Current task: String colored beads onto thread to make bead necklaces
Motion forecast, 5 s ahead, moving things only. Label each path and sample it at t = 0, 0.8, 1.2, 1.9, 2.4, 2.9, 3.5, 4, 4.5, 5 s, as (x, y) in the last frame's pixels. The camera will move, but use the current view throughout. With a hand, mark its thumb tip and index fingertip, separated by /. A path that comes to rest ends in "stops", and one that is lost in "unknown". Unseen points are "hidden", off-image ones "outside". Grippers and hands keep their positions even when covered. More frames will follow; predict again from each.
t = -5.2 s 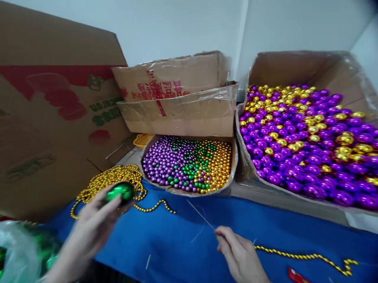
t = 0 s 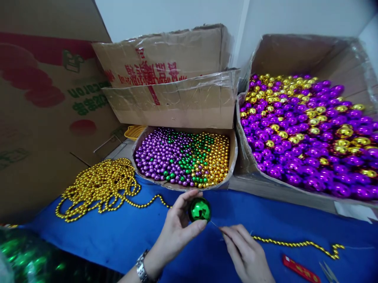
long beading needle: (214, 224) (218, 228) (210, 208) (224, 201) (226, 199) (222, 195) (220, 195) (235, 216) (233, 199) (249, 192)
large green bead: (200, 211) (205, 217) (223, 222) (235, 216) (237, 214) (232, 210) (232, 211) (228, 206) (230, 224) (251, 235)
small gold bead: hidden hidden hidden hidden hidden (215, 177) (215, 180) (223, 193) (225, 205) (226, 214)
left hand: (205, 221)/(198, 193) (212, 235)/(207, 202) (201, 177)/(205, 171) (200, 171)/(203, 174) (215, 172)/(218, 173) (214, 175)/(215, 172) (215, 181)/(215, 175) (223, 193)/(222, 186) (233, 197)/(236, 196) (259, 256)/(258, 234)
right hand: (229, 238)/(220, 231) (229, 240)/(220, 234) (238, 239)/(232, 237) (251, 236)/(242, 232) (252, 233)/(244, 230) (247, 231)/(239, 228) (246, 233)/(239, 230) (240, 222)/(233, 221) (239, 215)/(231, 205) (253, 211)/(242, 208)

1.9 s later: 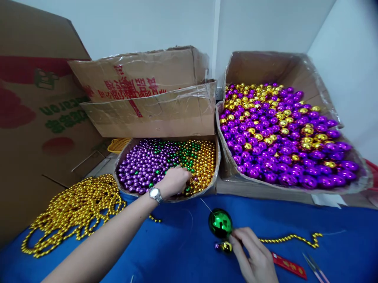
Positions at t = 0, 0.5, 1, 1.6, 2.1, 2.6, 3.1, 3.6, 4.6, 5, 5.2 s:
long beading needle: (209, 208) (211, 206) (207, 202) (206, 202) (221, 222) (216, 205) (227, 196) outside (316, 193) (296, 195) (290, 195)
large green bead: (220, 222) (222, 220) (217, 217) (216, 217) (213, 213) (216, 231) (235, 239) (216, 220) (220, 222) stops
small gold bead: hidden hidden (197, 185) (196, 188) (205, 201) (209, 212) (213, 220) (216, 228) (221, 242) stops
left hand: (187, 180)/(189, 183) (201, 180)/(204, 180) (196, 183)/(198, 180) (197, 189)/(197, 183) (205, 200)/(205, 193) (214, 204)/(217, 202) (244, 260)/(243, 237) (220, 233)/(224, 210) (250, 179)/(258, 171) (246, 150)/(243, 142) (248, 151)/(245, 141)
right hand: (236, 240)/(228, 238) (236, 237)/(230, 236) (231, 236)/(225, 234) (231, 238)/(225, 236) (226, 228)/(220, 227) (224, 220)/(217, 212) (231, 215)/(222, 213) outside (316, 230)/(293, 223) (306, 231)/(286, 222) (301, 228)/(280, 219)

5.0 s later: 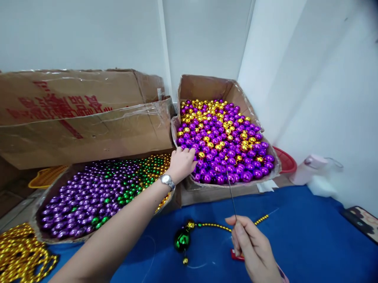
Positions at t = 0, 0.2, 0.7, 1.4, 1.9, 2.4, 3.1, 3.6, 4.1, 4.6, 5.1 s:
long beading needle: (232, 195) (227, 196) (203, 205) (189, 215) (186, 222) (186, 233) (183, 238) (181, 239) (181, 239) (177, 224) (174, 226)
large purple bead: hidden hidden (185, 175) (164, 204) (158, 209) (166, 221) (160, 227) (157, 228) (157, 229) (189, 236) (187, 238)
left hand: (197, 162)/(194, 154) (199, 162)/(196, 154) (183, 172)/(185, 168) (161, 200)/(166, 191) (156, 204)/(164, 196) (170, 225)/(172, 210) (164, 230)/(166, 216) (161, 231)/(163, 217) (161, 231)/(162, 219) (131, 209)/(135, 204) (142, 206)/(147, 200)
right hand: (237, 225)/(228, 222) (233, 223)/(223, 220) (219, 235)/(211, 228) (210, 244)/(201, 236) (210, 247)/(201, 240) (203, 251)/(195, 246) (199, 257)/(190, 250) (198, 258)/(189, 251) (197, 259)/(189, 252) (203, 252)/(195, 246) (200, 252)/(192, 246)

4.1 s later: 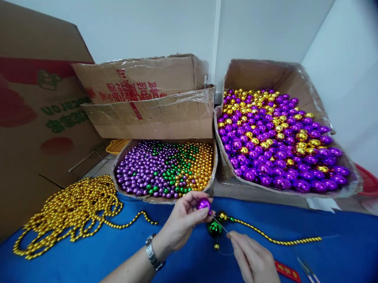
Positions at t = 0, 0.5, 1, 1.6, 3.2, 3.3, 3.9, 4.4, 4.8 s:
long beading needle: (219, 222) (216, 208) (214, 208) (214, 211) (242, 198) (240, 198) (244, 193) (223, 200) (223, 205)
large purple bead: (204, 207) (229, 222) (227, 223) (225, 224) (253, 219) (250, 219) (254, 216) (236, 220) (233, 219)
small green bead: hidden hidden hidden (201, 195) (247, 207) (244, 208) (248, 203) (228, 207) (226, 209)
large gold bead: hidden hidden hidden hidden hidden hidden (241, 153) (216, 179) (220, 195)
left hand: (209, 210)/(207, 199) (176, 182)/(179, 179) (188, 183)/(190, 179) (199, 195)/(202, 189) (261, 154)/(259, 151) (252, 149)/(250, 150) (243, 151)/(243, 149) (217, 177)/(216, 170) (225, 201)/(219, 184)
right hand: (236, 245)/(227, 236) (243, 242)/(235, 233) (240, 241)/(232, 233) (240, 242)/(231, 233) (264, 236)/(249, 229) (261, 235)/(246, 228) (263, 239)/(253, 227) (248, 244)/(240, 231) (246, 241)/(237, 230)

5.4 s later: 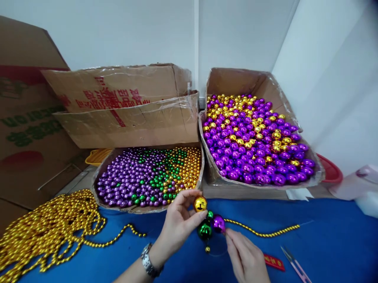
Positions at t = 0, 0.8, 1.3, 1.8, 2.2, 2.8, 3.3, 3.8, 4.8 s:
long beading needle: (204, 205) (195, 202) (201, 200) (208, 197) (206, 193) (202, 195) (199, 196) (197, 196) hidden
large purple bead: (218, 224) (217, 231) (222, 231) (229, 231) (227, 227) (224, 228) (222, 228) (220, 227) (232, 247)
small green bead: (210, 215) (210, 223) (216, 222) (222, 221) (221, 217) (217, 218) (214, 218) (212, 217) (226, 241)
large gold bead: (201, 204) (201, 211) (208, 210) (215, 209) (213, 205) (209, 206) (205, 205) (203, 205) (220, 234)
small purple bead: hidden hidden hidden hidden hidden hidden (183, 180) (189, 189) (217, 229)
left hand: (207, 212)/(200, 195) (207, 220)/(199, 198) (164, 173)/(167, 170) (172, 175)/(170, 174) (173, 176)/(170, 175) (173, 183)/(174, 182) (183, 179)/(187, 176) (189, 188)/(190, 184) (218, 225)/(218, 229)
right hand: (230, 242)/(223, 232) (226, 237)/(221, 220) unknown

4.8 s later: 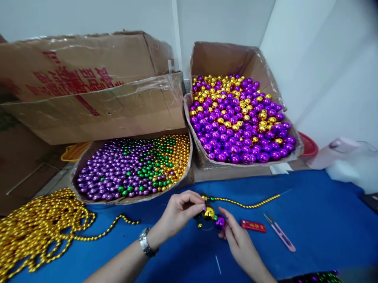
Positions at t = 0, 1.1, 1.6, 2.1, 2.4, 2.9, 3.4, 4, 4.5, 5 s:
long beading needle: hidden (190, 194) (183, 202) (168, 223) (174, 216) (182, 206) (176, 216) (181, 218) (185, 221) (184, 223)
large purple bead: (220, 222) hidden (211, 235) (207, 235) (205, 235) (201, 235) hidden hidden hidden hidden
small green bead: (215, 218) (204, 244) (201, 245) stops
large gold bead: (209, 213) (197, 238) (195, 238) (193, 241) (191, 242) (193, 238) stops
small purple bead: (204, 209) (195, 226) (192, 228) (186, 233) (182, 236) (189, 228) (189, 228) (189, 228) (189, 228) hidden
large green bead: hidden hidden hidden (36, 257) (137, 211) (148, 205) (145, 205) (159, 210) (160, 215) (161, 217)
right hand: (225, 224)/(220, 209) (200, 222)/(190, 214) (196, 225)/(186, 219) (184, 249)/(175, 239) (195, 243)/(183, 232) (207, 234)/(195, 223) (204, 237)/(190, 226) (200, 232)/(188, 224) (199, 235)/(190, 229) (201, 235)/(190, 230)

